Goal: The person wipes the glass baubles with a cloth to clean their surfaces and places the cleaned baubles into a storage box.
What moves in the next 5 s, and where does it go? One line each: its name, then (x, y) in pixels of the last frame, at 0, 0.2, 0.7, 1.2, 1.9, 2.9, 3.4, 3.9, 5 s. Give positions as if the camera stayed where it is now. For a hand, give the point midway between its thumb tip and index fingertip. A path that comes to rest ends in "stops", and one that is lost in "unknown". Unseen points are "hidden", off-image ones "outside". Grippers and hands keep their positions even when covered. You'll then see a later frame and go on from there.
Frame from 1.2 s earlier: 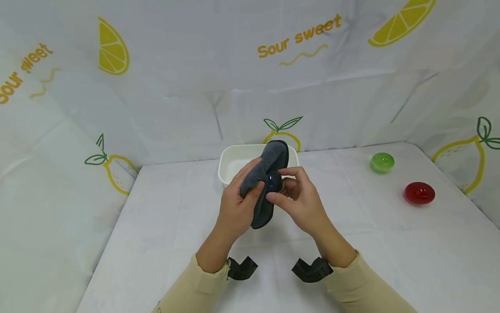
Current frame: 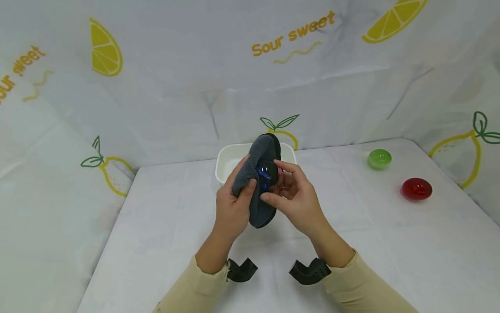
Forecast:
blue glass bauble: (268, 174) (269, 174) (270, 182) (270, 185) stops
right hand: (277, 178) (275, 179) (279, 186) (276, 196) (270, 187) stops

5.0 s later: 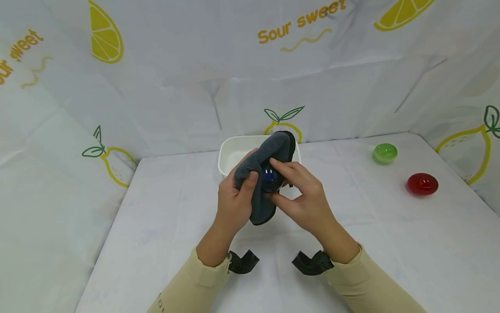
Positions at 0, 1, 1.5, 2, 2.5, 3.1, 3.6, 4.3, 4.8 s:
blue glass bauble: (271, 178) (270, 176) (269, 173) (272, 171) (270, 169) (273, 170) (277, 170) (273, 173) (274, 174)
right hand: (277, 178) (276, 180) (276, 177) (276, 175) (279, 173) (279, 176) (286, 172) (278, 176) (280, 170)

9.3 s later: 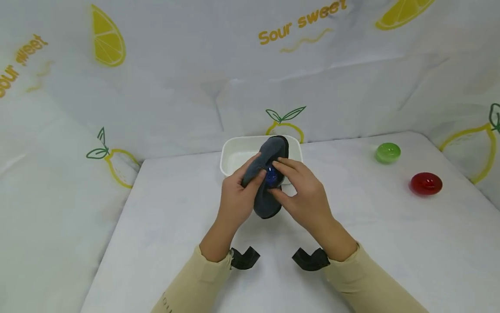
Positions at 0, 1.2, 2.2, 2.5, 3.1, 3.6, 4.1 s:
dark gray cleaning cloth: (264, 172) (212, 161) (194, 180) stops
blue glass bauble: (273, 176) (274, 169) (262, 163) (252, 167) (241, 165) (232, 165) (231, 165)
left hand: (270, 164) (211, 150) (215, 185) (220, 196) (220, 197) unknown
right hand: (278, 178) (284, 167) (268, 159) (256, 164) (248, 163) (244, 166) (257, 157)

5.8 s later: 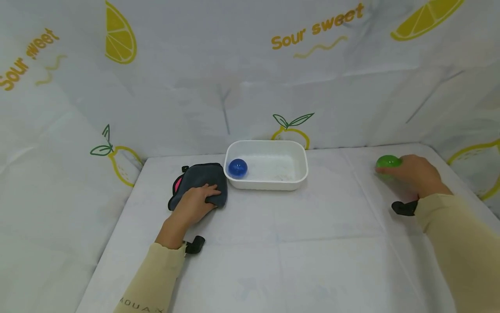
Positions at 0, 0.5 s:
green glass bauble: (388, 163) (379, 156)
right hand: (398, 172) (385, 158)

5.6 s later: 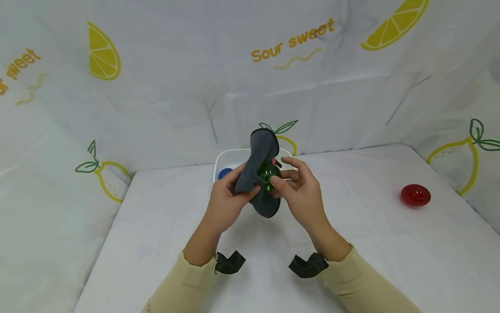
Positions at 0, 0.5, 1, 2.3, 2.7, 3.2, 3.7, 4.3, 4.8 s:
right hand: (281, 170) (276, 176) (270, 184) (274, 184) (276, 184) (277, 180) stops

